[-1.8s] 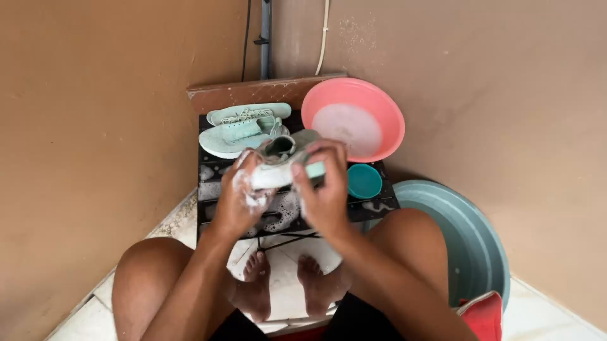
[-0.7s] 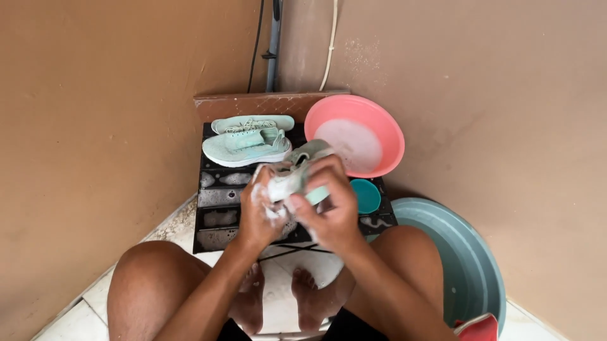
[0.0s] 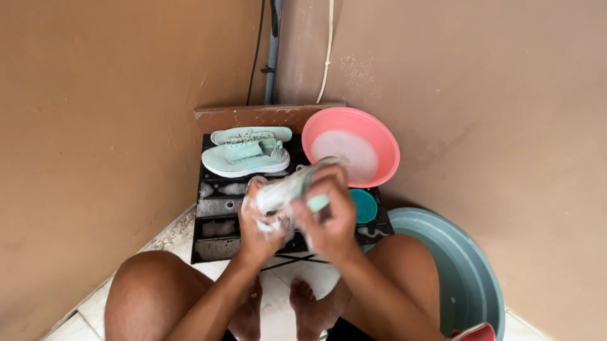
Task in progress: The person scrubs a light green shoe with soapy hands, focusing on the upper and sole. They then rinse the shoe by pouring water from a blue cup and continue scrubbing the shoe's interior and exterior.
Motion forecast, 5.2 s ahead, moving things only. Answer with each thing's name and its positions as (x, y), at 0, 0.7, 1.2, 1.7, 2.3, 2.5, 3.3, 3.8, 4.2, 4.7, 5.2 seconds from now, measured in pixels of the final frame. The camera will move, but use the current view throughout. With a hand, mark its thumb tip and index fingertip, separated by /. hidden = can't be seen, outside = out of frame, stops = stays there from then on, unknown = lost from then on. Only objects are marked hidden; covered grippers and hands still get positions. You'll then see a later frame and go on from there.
soapy light green sneaker: (288, 189) (289, 189) (298, 185) (270, 190) (294, 201) (289, 203) (292, 199) (289, 203) (255, 189) (263, 191) (300, 182)
mint green scrub brush: (317, 200) (329, 192) (331, 178) (298, 215) (325, 186) (307, 208) (325, 182) (299, 223) (304, 218) (329, 189) (332, 209)
left hand: (299, 209)/(281, 196) (303, 203)/(278, 193) (299, 204)/(290, 194) (293, 205)/(292, 190) (298, 209)/(290, 199) (296, 212)/(289, 201) (301, 207)/(288, 199) (297, 206)/(291, 204) (291, 207)/(292, 201) stops
right hand: (289, 196)/(304, 202) (306, 190)/(321, 194) (320, 171)/(330, 178) (274, 219)/(292, 219) (315, 178)/(320, 187) (281, 212)/(298, 211) (319, 173)/(323, 182) (276, 227)/(295, 228) (286, 221)/(304, 220) (315, 184)/(324, 187) (310, 217)/(328, 212)

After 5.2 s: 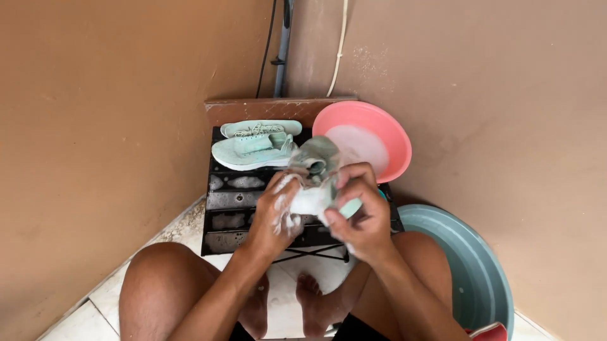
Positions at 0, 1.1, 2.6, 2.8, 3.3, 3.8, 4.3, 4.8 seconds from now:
soapy light green sneaker: (312, 176) (314, 186) (305, 188) (302, 188) (299, 194) (312, 195) (303, 195) (313, 191)
mint green scrub brush: (345, 205) (349, 211) (349, 198) (352, 188) (343, 182) (334, 203) (335, 170) (355, 163)
left hand: (307, 202)/(308, 197) (309, 223)/(302, 220) (317, 205)/(301, 192) (308, 202)/(291, 189) (316, 199)/(296, 185) (323, 214)/(319, 205) (316, 199)/(297, 176) (329, 195)/(309, 176)
right hand: (324, 212)/(340, 208) (329, 211)/(339, 217) (332, 191)/(336, 196) (343, 177)/(345, 185) (347, 166)/(341, 174) (309, 198)/(324, 201) (322, 161)/(329, 164) (350, 149)/(354, 152)

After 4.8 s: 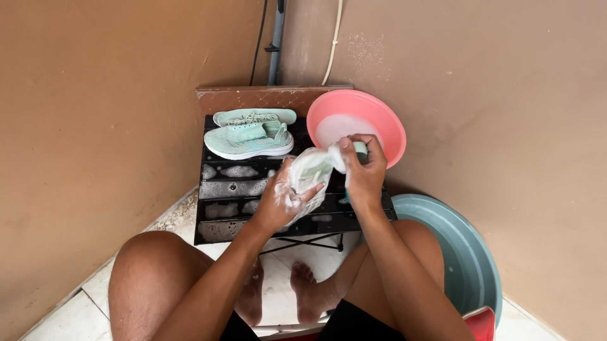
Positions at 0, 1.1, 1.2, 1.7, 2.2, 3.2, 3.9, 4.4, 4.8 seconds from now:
soapy light green sneaker: (308, 180) (298, 184) (291, 188) (299, 190) (296, 181) (293, 190) (282, 205) (284, 197) (284, 194)
mint green scrub brush: (351, 152) (324, 163) (308, 188) (334, 153) (318, 191) (343, 174) (320, 174) (321, 186) (328, 184)
left hand: (324, 184)/(305, 165) (308, 195)/(305, 181) (304, 193)/(302, 178) (315, 198)/(308, 182) (301, 195)/(301, 182) (313, 197)/(292, 164) (264, 153)/(272, 151) (293, 165)/(284, 158) (304, 184)/(283, 172)
right hand: (346, 138)/(350, 140) (307, 164)/(317, 162) (293, 193)/(302, 187) (316, 155)/(330, 157) (297, 190)/(310, 193) (369, 143)/(349, 152) (305, 182)/(316, 179) (323, 167)/(321, 176) (353, 155)/(341, 177)

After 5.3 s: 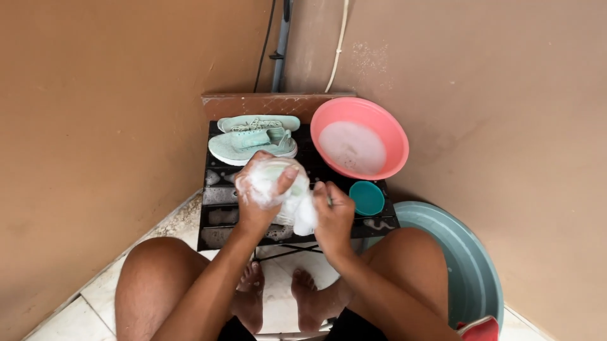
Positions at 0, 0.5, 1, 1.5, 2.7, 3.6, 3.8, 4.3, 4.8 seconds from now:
soapy light green sneaker: (283, 189) (291, 201) (285, 203) (287, 213) (298, 183) (299, 194) (312, 192) (300, 190) (309, 193)
mint green scrub brush: (309, 210) (330, 188) (316, 211) (315, 215) (345, 177) (341, 176) (344, 183) (348, 185) (339, 175)
left hand: (304, 168)/(286, 167) (318, 188)/(298, 178) (296, 179)/(297, 189) (279, 170)/(295, 190) (318, 193)/(305, 183) (318, 204)/(316, 193) (328, 204)/(323, 191) (318, 201)/(311, 189) (326, 206)/(308, 189)
right hand: (321, 183)/(315, 203) (349, 158)/(343, 185) (328, 188)/(326, 204) (323, 188)/(324, 212) (334, 170)/(334, 168) (327, 164)/(325, 163) (344, 165)/(338, 164) (330, 179)/(328, 175) (332, 164)/(327, 163)

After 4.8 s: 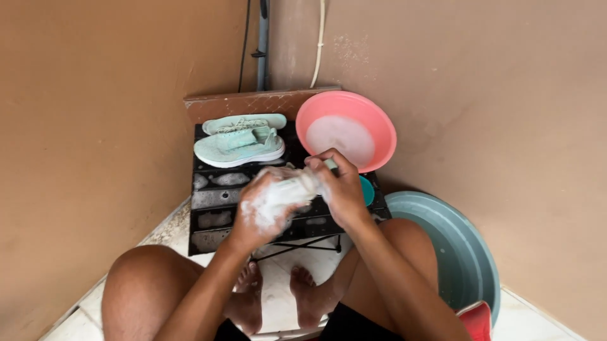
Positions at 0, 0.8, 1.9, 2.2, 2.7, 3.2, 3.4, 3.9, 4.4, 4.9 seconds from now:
soapy light green sneaker: (290, 190) (293, 197) (300, 202) (291, 191) (290, 190) (290, 187) (281, 189) (263, 180) (273, 192) (269, 184)
mint green scrub brush: (322, 170) (324, 178) (322, 173) (325, 173) (319, 166) (308, 151) (303, 143) (294, 167) (299, 172) (295, 176)
left hand: (308, 202)/(290, 186) (310, 210)/(295, 194) (318, 216)/(302, 200) (310, 198)/(298, 193) (304, 191)/(293, 172) (298, 213)/(286, 138) (289, 204)/(277, 133) (277, 167)/(254, 141) (277, 186)/(265, 175) (272, 188)/(265, 174)
right hand: (314, 159)/(310, 159) (316, 165)/(312, 167) (313, 165)/(307, 165) (322, 158)/(318, 159) (313, 151)/(311, 150) (308, 136)/(306, 136) (302, 128)/(300, 128) (295, 153)/(296, 158) (298, 155)/(303, 166) (277, 170)/(284, 172)

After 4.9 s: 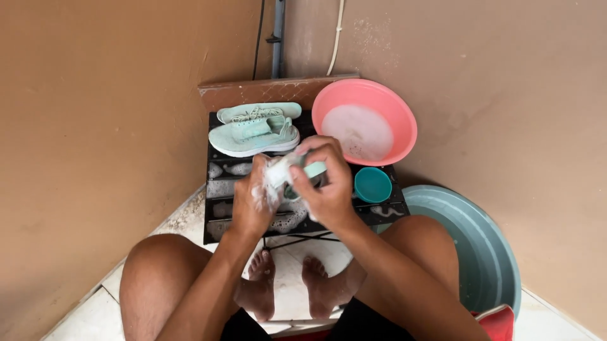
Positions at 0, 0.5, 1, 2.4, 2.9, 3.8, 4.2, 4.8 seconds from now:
mint green scrub brush: (311, 170) (323, 160) (307, 183) (320, 162) (320, 163) (308, 166) (312, 162) (313, 162)
left hand: (287, 181)/(279, 167) (289, 176)/(290, 159) (290, 176)/(293, 169) (290, 186)/(287, 170) (282, 180)/(276, 172) (273, 172)/(266, 165) (286, 167)/(276, 165) (294, 167)/(282, 164)
right hand: (292, 165)/(300, 167) (313, 152)/(314, 160) (286, 180)/(296, 186) (316, 147)/(314, 154) (333, 138)/(326, 151) (309, 150)/(308, 158) (315, 146)/(313, 155) (314, 144)/(314, 156)

